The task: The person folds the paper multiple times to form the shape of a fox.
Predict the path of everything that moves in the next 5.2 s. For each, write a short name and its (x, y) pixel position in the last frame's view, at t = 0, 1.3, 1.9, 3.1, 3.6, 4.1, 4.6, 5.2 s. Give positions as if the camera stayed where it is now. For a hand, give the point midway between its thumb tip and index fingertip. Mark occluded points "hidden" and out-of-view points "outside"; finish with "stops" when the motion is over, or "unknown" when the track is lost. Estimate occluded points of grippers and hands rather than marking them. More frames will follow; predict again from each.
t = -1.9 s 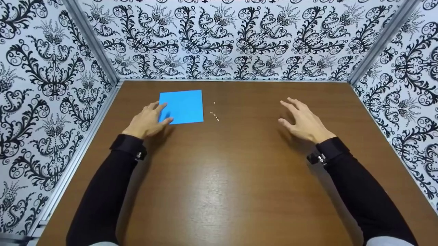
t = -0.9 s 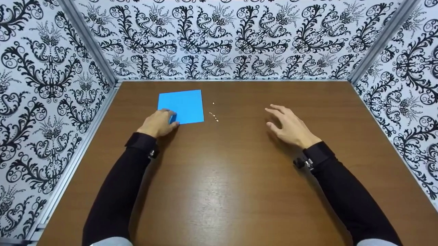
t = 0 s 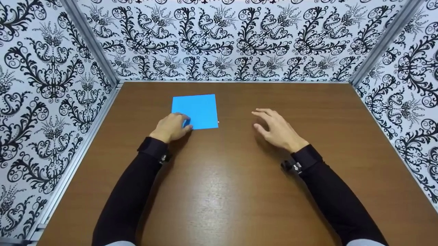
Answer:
blue origami paper: (194, 111) (222, 119) (228, 125) (233, 131) (235, 133) (237, 134) stops
left hand: (192, 124) (218, 132) (221, 135) (224, 139) (226, 140) (229, 140) (231, 139) (231, 136)
right hand: (254, 121) (244, 131) (242, 138) (243, 148) (243, 152) (244, 151) (247, 150) (248, 152)

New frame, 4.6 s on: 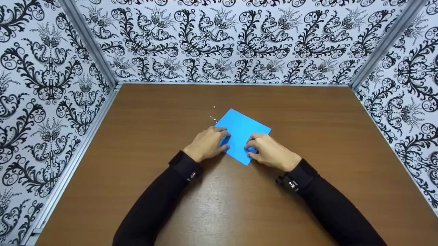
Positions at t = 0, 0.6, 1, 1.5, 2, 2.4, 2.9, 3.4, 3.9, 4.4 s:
left hand: (231, 142) (231, 139) (229, 125) (228, 117) (231, 118) (233, 118) (234, 117) (235, 118) (236, 117) (237, 111)

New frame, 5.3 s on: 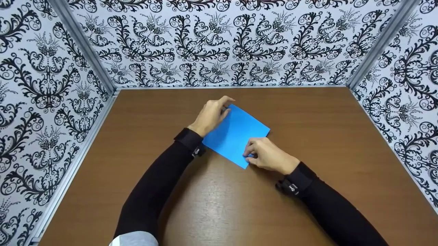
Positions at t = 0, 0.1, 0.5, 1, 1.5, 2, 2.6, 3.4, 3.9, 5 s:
blue origami paper: (237, 136) (237, 136) (237, 138) (238, 141) (241, 142) stops
left hand: (233, 107) (234, 108) (234, 116) (237, 129) (238, 143) (240, 152) (242, 157) (243, 161) (243, 164) (244, 167)

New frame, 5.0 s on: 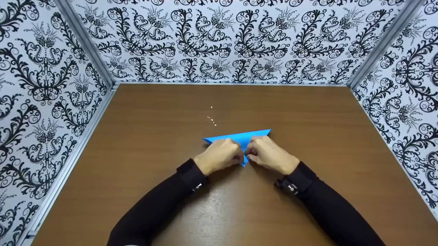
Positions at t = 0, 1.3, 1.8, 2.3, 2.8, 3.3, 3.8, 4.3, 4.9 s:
left hand: (243, 165) (242, 162) (237, 157) (237, 159) stops
right hand: (248, 158) (248, 158) (248, 159) (247, 159) (247, 157) (246, 141) (238, 136) (235, 137) (235, 138)

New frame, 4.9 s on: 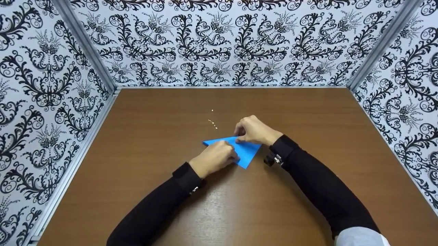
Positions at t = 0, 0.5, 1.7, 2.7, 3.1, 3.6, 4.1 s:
right hand: (236, 140) (236, 139) (237, 137) (245, 136) (251, 135) (260, 134) (270, 133)

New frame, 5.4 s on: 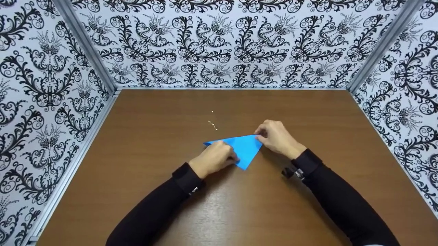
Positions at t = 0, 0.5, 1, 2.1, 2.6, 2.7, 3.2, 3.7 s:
left hand: (239, 163) (239, 163) (239, 163) (233, 147) (235, 146) (235, 146) (234, 147) (230, 147)
right hand: (257, 138) (246, 150) stops

